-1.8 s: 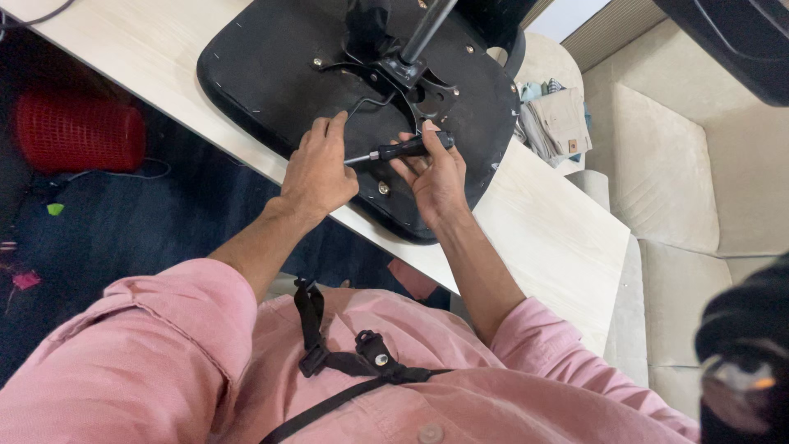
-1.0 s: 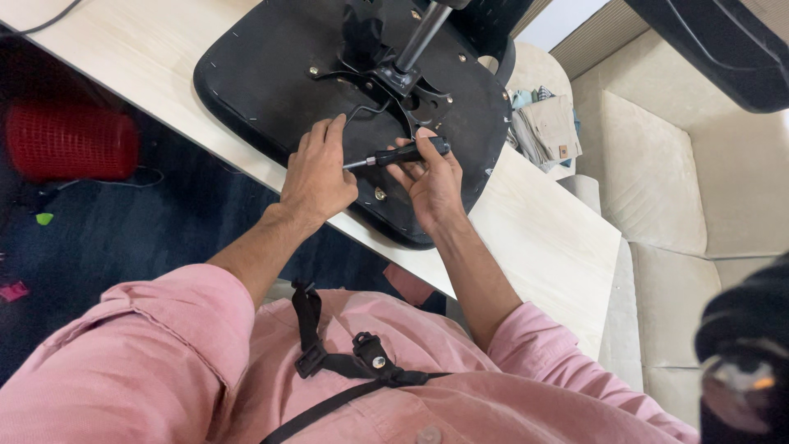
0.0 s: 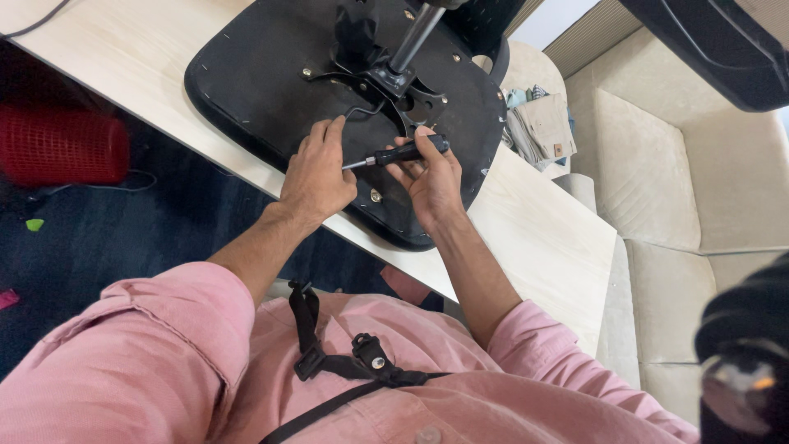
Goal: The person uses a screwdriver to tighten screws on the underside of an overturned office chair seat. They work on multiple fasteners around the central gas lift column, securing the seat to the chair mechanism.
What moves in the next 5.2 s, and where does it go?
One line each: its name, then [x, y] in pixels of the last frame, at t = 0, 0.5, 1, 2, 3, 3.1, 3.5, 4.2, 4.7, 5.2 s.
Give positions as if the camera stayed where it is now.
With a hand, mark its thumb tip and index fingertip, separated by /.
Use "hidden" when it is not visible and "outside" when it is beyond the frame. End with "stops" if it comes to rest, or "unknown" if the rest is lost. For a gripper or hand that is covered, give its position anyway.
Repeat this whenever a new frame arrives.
left hand: [344, 176]/[336, 120] [350, 180]/[337, 120] [351, 179]/[345, 127] [357, 185]/[355, 181] [368, 199]/[372, 186] [369, 198]/[372, 187] [366, 198]/[368, 190] [368, 196]/[368, 189] stops
right hand: [421, 132]/[416, 131] [426, 121]/[419, 120] [430, 119]/[433, 112] [393, 129]/[405, 104] [395, 132]/[409, 102] [397, 132]/[411, 103] [397, 139]/[410, 108] [391, 144]/[404, 111] [395, 144]/[408, 108] [389, 143]/[413, 93]

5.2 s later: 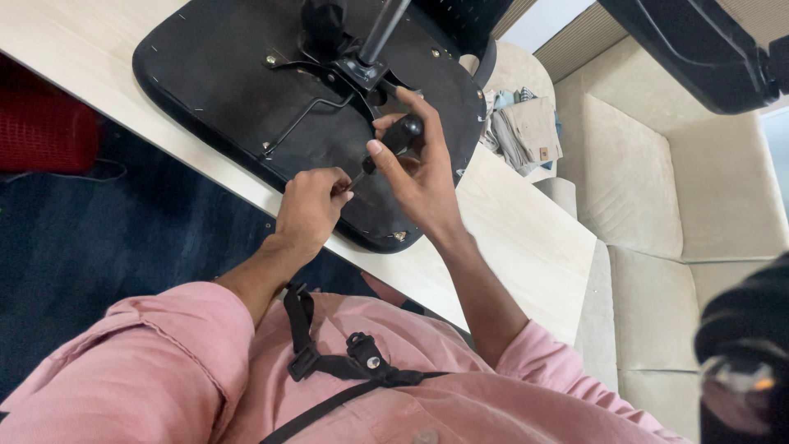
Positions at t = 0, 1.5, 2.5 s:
left hand: [350, 196]/[348, 187] [357, 188]/[357, 192] [365, 191]/[365, 192]
right hand: [374, 147]/[400, 95] [390, 128]/[471, 45] [309, 112]/outside

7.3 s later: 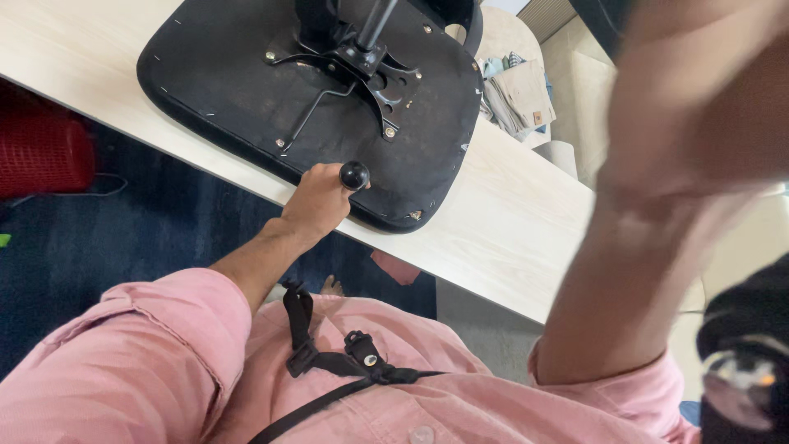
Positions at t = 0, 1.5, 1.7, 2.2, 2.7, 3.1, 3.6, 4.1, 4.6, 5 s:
black-handled screwdriver: [354, 178] [394, 163] [392, 155] [389, 159] [389, 162] [390, 165] [385, 167] [382, 157] stops
left hand: [357, 177]/[364, 182] [396, 181]/[390, 161] [391, 177]/[386, 150] [391, 174]/[387, 150] [393, 184]/[390, 163] [393, 186]/[389, 168] [394, 189]/[387, 174] [395, 184]/[387, 168] [395, 179]/[391, 157] [394, 178]/[389, 160]

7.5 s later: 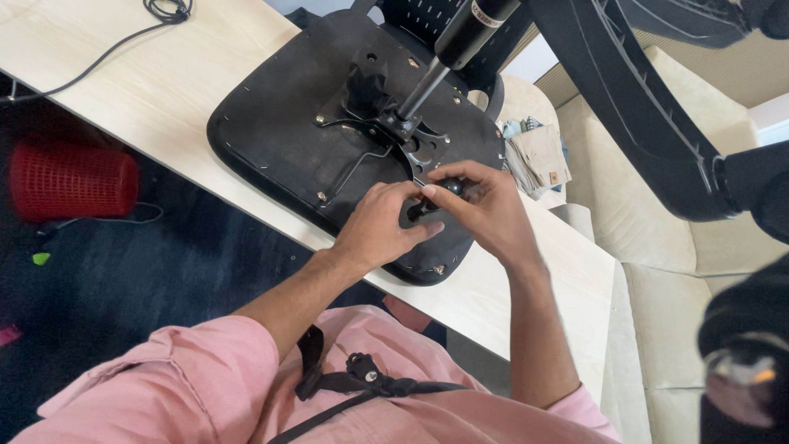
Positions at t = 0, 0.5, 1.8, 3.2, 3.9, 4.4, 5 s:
black-handled screwdriver: [428, 202] [422, 203] [415, 202] [421, 201] [421, 199] [414, 192] [411, 192]
left hand: [429, 227]/[418, 200] [432, 229]/[416, 203] [422, 218]/[419, 200] [428, 220]/[425, 198] [433, 218]/[420, 200] [419, 207]/[414, 195] [414, 212]/[404, 188]
right hand: [428, 200]/[428, 180] [416, 203]/[419, 180] [422, 200]/[416, 178] [421, 203]/[417, 184] [425, 204]/[422, 181] [420, 199]/[410, 172] [409, 200]/[404, 172]

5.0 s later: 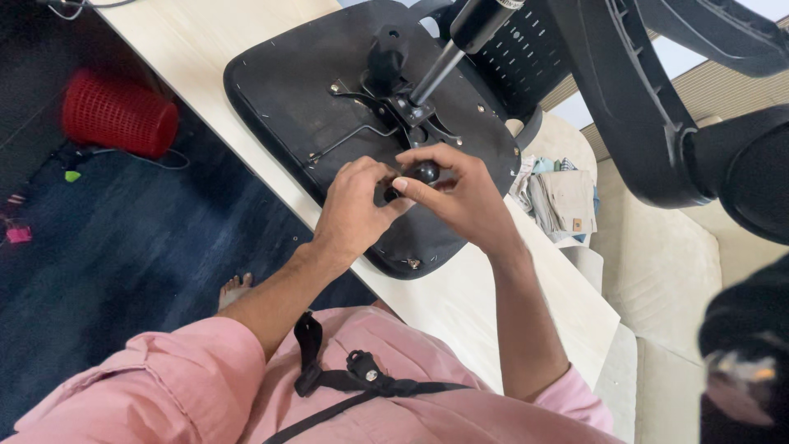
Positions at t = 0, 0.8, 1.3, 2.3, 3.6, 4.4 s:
black-handled screwdriver: [407, 181] [405, 183] [411, 185] [421, 190] [413, 184] [418, 183]
left hand: [408, 202]/[401, 177] [416, 203]/[408, 185] [417, 205]/[415, 183] [421, 215]/[407, 190] [420, 205]/[418, 186] [419, 209]/[417, 187]
right hand: [403, 187]/[402, 159] [401, 181]/[405, 157] [410, 189]/[410, 162] [410, 184]/[415, 163] [421, 180]/[420, 157] [427, 179]/[429, 155]

